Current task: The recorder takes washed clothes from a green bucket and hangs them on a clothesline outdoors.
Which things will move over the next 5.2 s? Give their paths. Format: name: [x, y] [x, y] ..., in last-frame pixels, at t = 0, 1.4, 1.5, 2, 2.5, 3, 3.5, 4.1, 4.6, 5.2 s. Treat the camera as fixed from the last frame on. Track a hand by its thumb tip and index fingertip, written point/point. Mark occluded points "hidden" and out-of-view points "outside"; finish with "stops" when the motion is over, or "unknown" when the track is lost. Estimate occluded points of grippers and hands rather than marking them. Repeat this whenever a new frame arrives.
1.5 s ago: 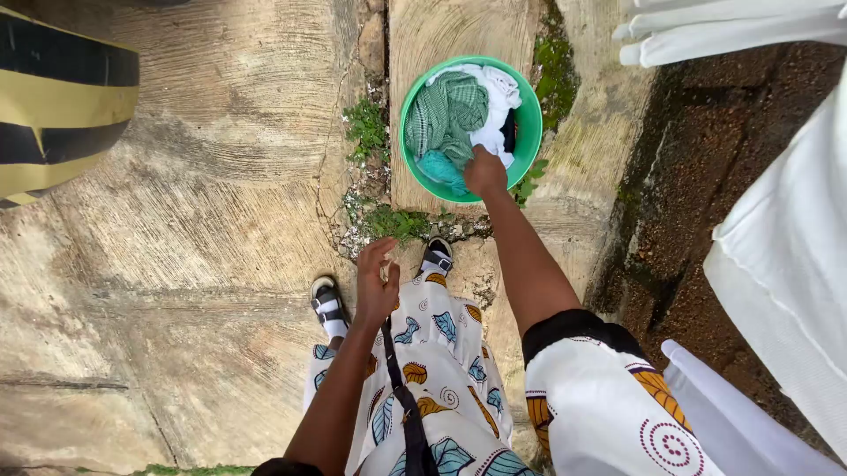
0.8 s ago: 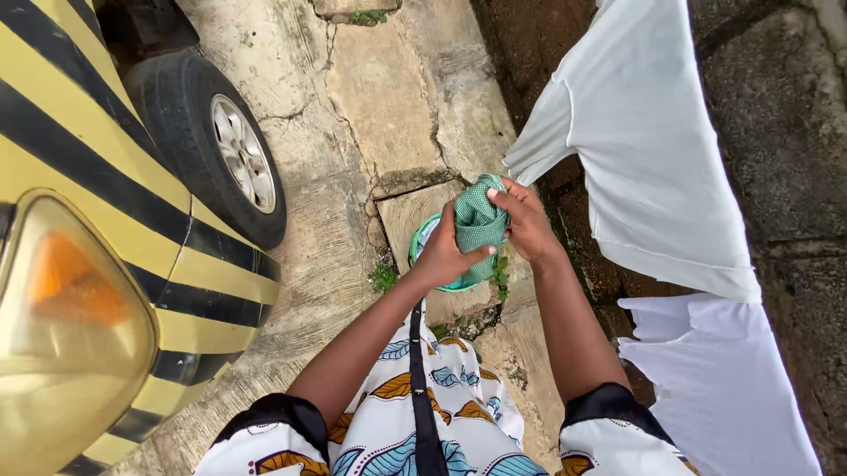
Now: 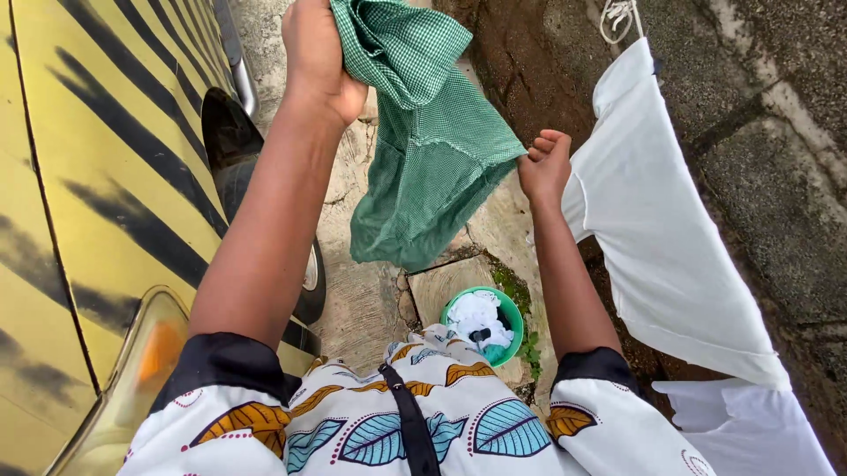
green checked dress: [423, 145] outside outside outside outside outside outside [518, 104] stops
left hand: outside outside outside outside outside outside outside outside [519, 71]/[559, 45] [510, 215]/[539, 220]
right hand: [515, 149]/[543, 136] outside outside outside outside/[628, 8] [624, 28]/[612, 34] [631, 38]/[641, 47] outside [522, 145]/[536, 153] [496, 246]/[517, 261]

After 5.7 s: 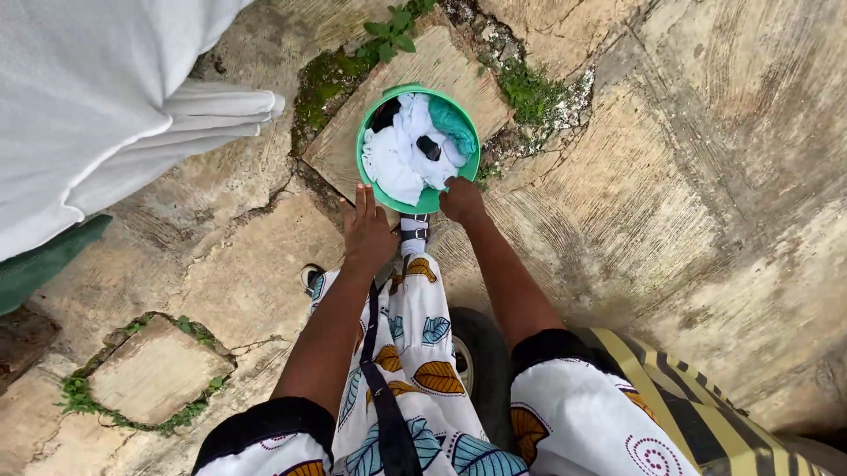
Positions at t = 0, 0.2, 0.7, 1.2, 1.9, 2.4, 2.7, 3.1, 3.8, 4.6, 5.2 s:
white towel with printed logo: [421, 130] [421, 130] [415, 130] [364, 215] outside outside outside outside outside outside outside
left hand: [396, 235]/[374, 206] [393, 223]/[377, 205] [389, 219]/[373, 197] [349, 226]/[363, 217] outside outside outside outside unknown
right hand: [441, 190]/[449, 178] [425, 176]/[437, 162] [422, 161]/[420, 164] [360, 273]/[360, 273] outside outside outside unknown

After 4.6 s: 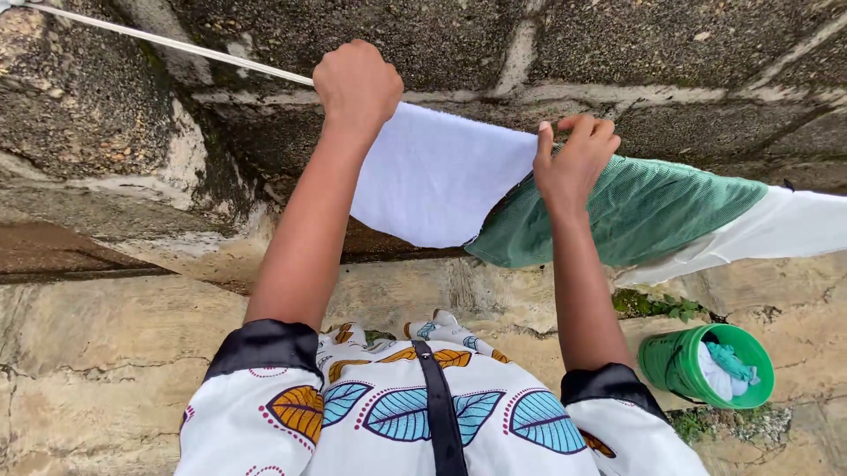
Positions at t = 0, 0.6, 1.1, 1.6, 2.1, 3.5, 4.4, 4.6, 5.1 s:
white towel with printed logo: [437, 172] [450, 161] [436, 172] [418, 168] stops
plain white towel: [715, 373] [715, 373] [715, 373] [715, 373] [715, 373] [715, 373] [796, 344] [846, 346] outside
left hand: [377, 72]/[366, 73] [365, 110]/[355, 133] [377, 135]/[356, 153] [425, 268]/[412, 270] [717, 315]/[736, 292] [728, 343]/[726, 332] [787, 366]/[773, 337] [843, 375]/[815, 333] outside
right hand: [548, 118]/[569, 124] [571, 132]/[570, 145] [563, 147]/[576, 155] [544, 291]/[546, 280] [720, 318]/[728, 303] [698, 373]/[702, 374] [809, 353]/[802, 360] outside outside

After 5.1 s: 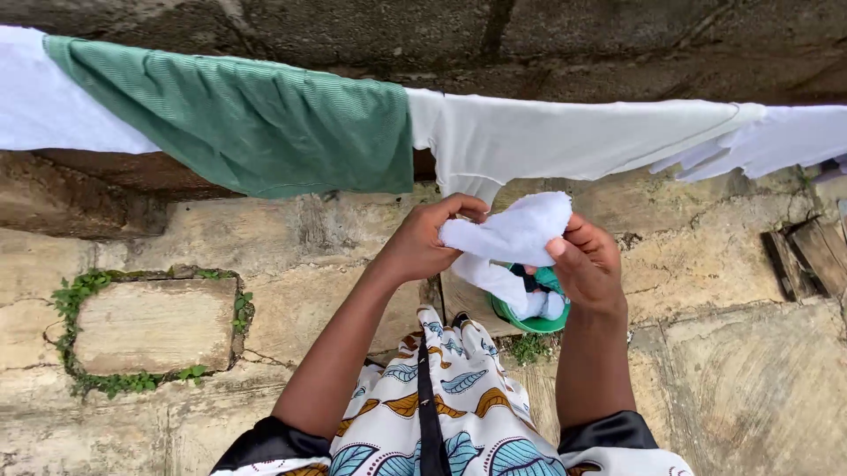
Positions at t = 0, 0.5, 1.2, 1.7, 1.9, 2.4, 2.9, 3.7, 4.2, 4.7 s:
plain white towel: [506, 238] outside outside outside outside outside outside outside outside outside
left hand: [473, 245]/[487, 215] outside outside outside outside outside outside outside outside outside
right hand: [554, 243]/[532, 223] outside outside outside outside outside outside outside unknown

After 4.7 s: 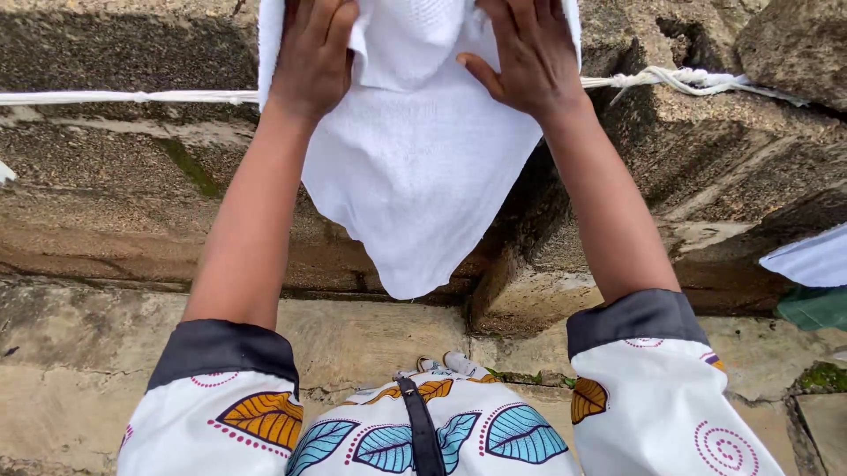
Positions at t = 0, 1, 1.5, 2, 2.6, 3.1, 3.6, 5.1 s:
plain white towel: [417, 145] [417, 188] [424, 163] [430, 185] [430, 160] [437, 187] [411, 205] hidden
left hand: [348, 22]/[351, 14] [338, 170]/[302, 171] [247, 108]/[275, 137] [309, 100]/[283, 94] [290, 124]/[294, 110] [330, 162]/[278, 119] [511, 261]/[515, 199] outside

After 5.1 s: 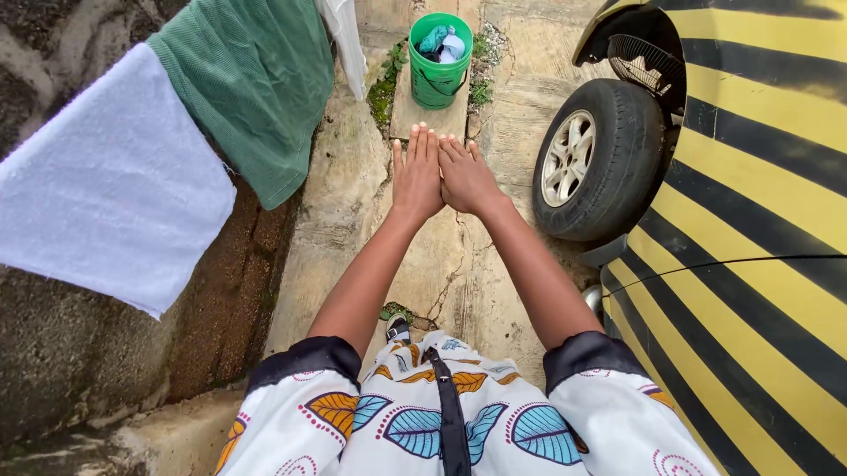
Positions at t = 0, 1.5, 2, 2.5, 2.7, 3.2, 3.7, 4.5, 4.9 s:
white T-shirt: [451, 49] [451, 49] [451, 49] [451, 49] [448, 45] outside outside outside outside
left hand: [440, 175]/[428, 130] outside outside [444, 34]/[428, 33] [447, 39]/[435, 39] [438, 0]/[433, 25] outside/[429, 0] outside [486, 24]/[496, 61]
right hand: [445, 174]/[439, 140] outside [458, 12]/[458, 16] [437, 68]/[442, 59] [445, 67]/[445, 57] outside outside outside outside

